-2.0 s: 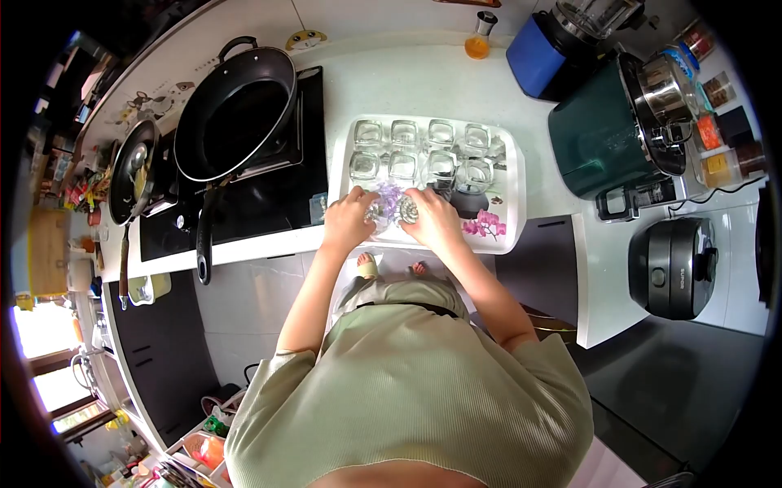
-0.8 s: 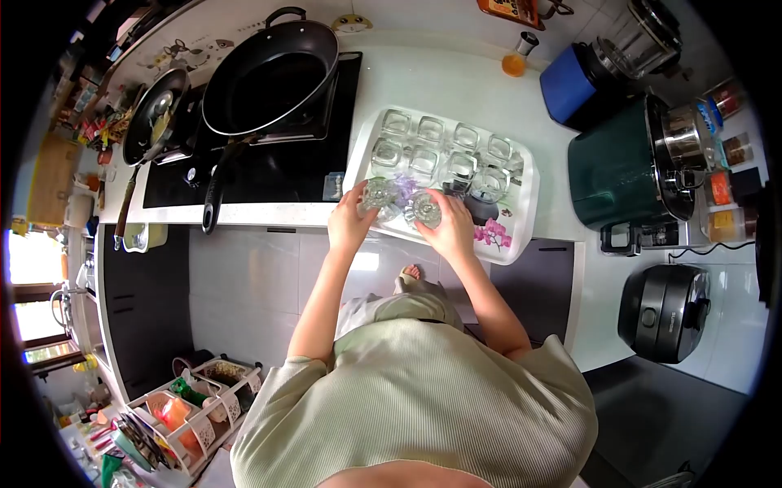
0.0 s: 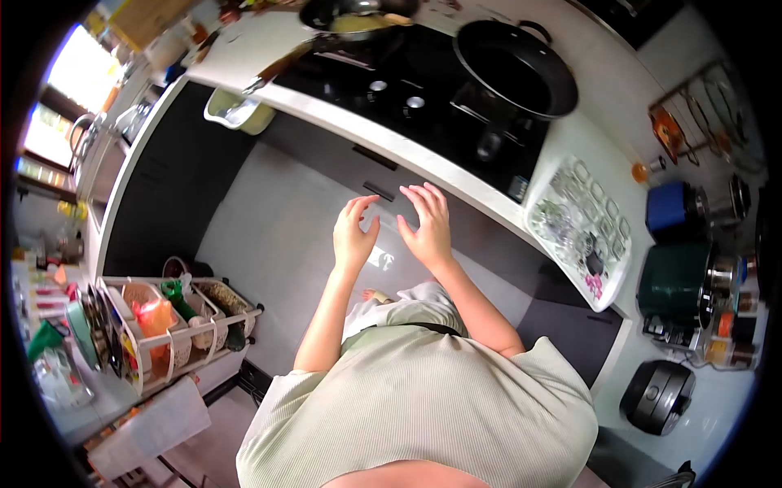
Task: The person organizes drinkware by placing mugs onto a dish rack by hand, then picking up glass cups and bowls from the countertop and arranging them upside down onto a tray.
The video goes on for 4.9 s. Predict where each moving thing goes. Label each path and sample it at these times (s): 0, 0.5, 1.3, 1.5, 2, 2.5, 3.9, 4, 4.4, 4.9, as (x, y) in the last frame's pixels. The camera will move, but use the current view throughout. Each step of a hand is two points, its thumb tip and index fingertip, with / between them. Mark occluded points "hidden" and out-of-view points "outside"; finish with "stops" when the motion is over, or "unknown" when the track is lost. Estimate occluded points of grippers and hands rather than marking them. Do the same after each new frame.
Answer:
clear textured glass cup: hidden (228, 32) (228, 32) (228, 32) (228, 32) (228, 32) (192, 45) (177, 54) (148, 87) (144, 85)
left hand: (376, 217)/(376, 198) (255, 213)/(250, 199) (201, 131)/(199, 122) (194, 119)/(193, 110) (168, 115)/(169, 106) (170, 97)/(171, 89) (184, 55)/(183, 47) (172, 62)/(171, 55) (144, 86)/(151, 88) (139, 88)/(149, 80)
right hand: (399, 219)/(404, 190) (289, 193)/(281, 169) (227, 121)/(223, 103) (226, 106)/(225, 87) (197, 97)/(200, 80) (205, 69)/(214, 53) (188, 53)/(195, 33) (171, 63)/(180, 43) (141, 93)/(148, 75) (138, 90)/(139, 76)

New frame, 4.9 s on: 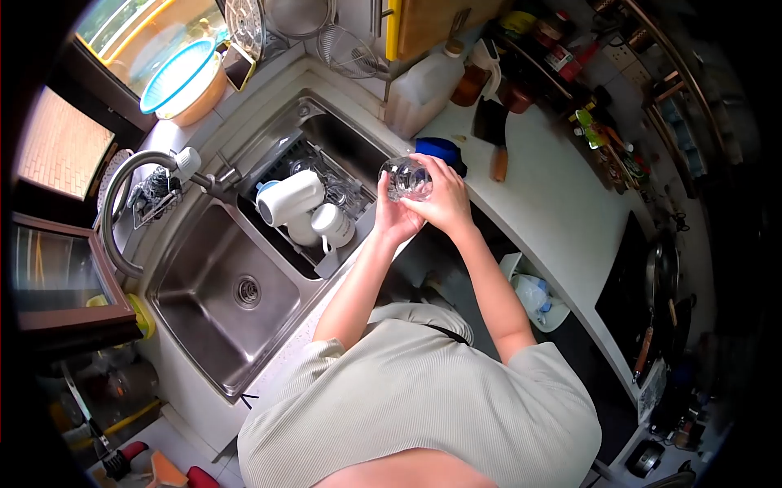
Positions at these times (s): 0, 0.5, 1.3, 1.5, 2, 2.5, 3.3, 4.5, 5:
clear textured glass cup: (406, 179) (434, 193) (570, 334) (580, 364) (588, 402) (607, 404) (621, 427) (646, 421) (646, 407)
left hand: (383, 172)/(420, 173) (413, 182)/(451, 188) (583, 358)/(579, 332) (586, 389)/(592, 363) (591, 426)/(607, 402) (613, 422)/(624, 400) (626, 442)/(631, 427) (651, 426)/(645, 423) (652, 414)/(645, 417)
right hand: (407, 199)/(416, 158) (437, 216)/(457, 179) (561, 356)/(586, 345) (570, 379)/(592, 373) (582, 405)/(595, 412) (607, 406)/(615, 410) (620, 435)/(628, 437) (649, 425)/(654, 427) (649, 415)/(658, 408)

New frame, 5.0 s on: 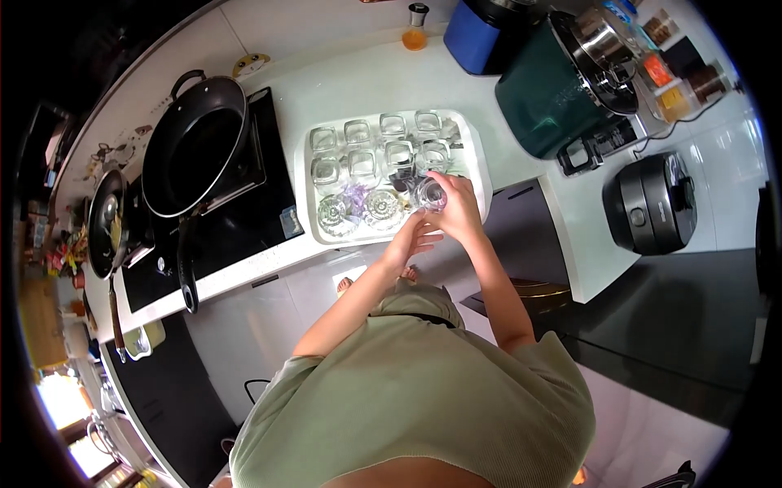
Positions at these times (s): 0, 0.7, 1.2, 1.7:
left hand: (420, 208)/(438, 218) (402, 225)/(413, 225) (318, 225)/(327, 227) (306, 213)/(293, 202)
right hand: (429, 211)/(430, 174) (425, 210)/(429, 167) (428, 214)/(433, 175) (479, 191)/(491, 176)

